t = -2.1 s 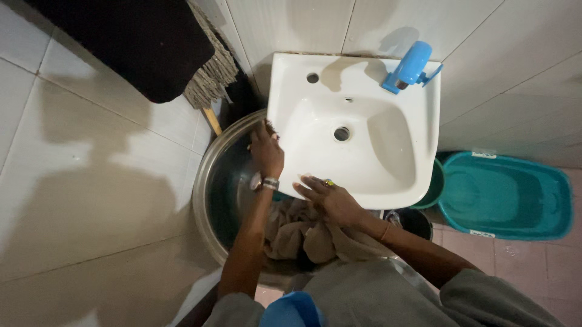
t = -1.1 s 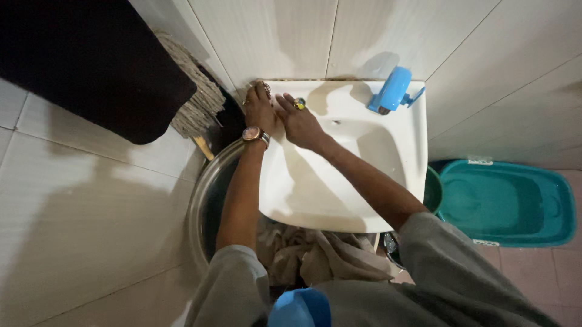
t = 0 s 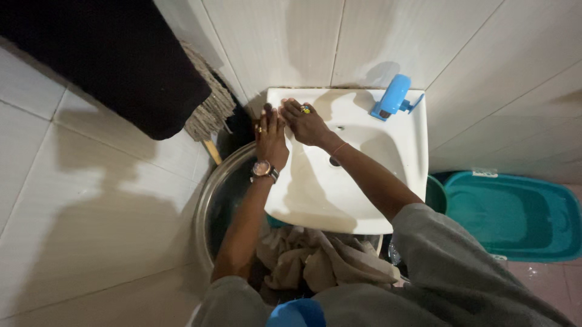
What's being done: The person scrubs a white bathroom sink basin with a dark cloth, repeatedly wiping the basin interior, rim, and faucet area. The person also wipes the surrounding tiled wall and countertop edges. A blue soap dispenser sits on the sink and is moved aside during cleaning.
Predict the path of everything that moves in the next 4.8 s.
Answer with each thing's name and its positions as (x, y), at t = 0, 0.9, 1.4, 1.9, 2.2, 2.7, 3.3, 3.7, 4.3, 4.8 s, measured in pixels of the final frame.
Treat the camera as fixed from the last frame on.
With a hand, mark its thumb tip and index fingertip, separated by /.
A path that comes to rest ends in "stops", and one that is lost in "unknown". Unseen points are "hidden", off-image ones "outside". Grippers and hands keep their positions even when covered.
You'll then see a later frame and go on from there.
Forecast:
dark maroon scrubbing cloth: (267, 109) (264, 98) (268, 132) (272, 93) (264, 98) (260, 135) (276, 93) (269, 96) (268, 133) (277, 98)
left hand: (279, 137)/(278, 115) (266, 96)/(272, 97) (274, 142)/(261, 126) (282, 101)/(268, 94) (268, 97)/(270, 96) (267, 135)/(261, 130) (288, 118)/(275, 93) (272, 97)/(268, 98) (271, 137)/(265, 128) (282, 109)/(266, 89)

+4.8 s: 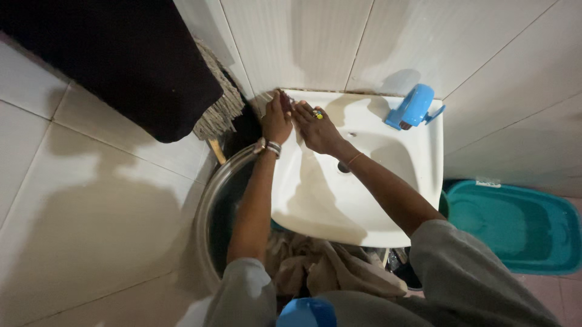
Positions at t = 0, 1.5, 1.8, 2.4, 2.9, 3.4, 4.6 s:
dark maroon scrubbing cloth: (285, 101) (279, 128) (282, 95) (275, 126) (271, 163) (274, 179) (284, 92)
left hand: (290, 112)/(275, 90) (283, 140)/(268, 122) (287, 97)/(276, 95) (273, 122)/(272, 113) (268, 161)/(261, 157) (279, 186)/(261, 172) (293, 99)/(276, 88)

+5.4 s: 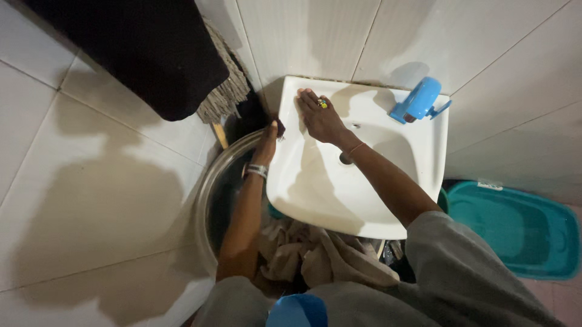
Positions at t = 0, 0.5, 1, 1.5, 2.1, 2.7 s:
dark maroon scrubbing cloth: (278, 128) (271, 169) (283, 137) (289, 87) (289, 82) (290, 82)
left hand: (274, 122)/(277, 122) (270, 167)/(257, 165) (292, 147)/(278, 126) (296, 110)/(290, 84) (294, 90)/(276, 81) (296, 90)/(279, 79)

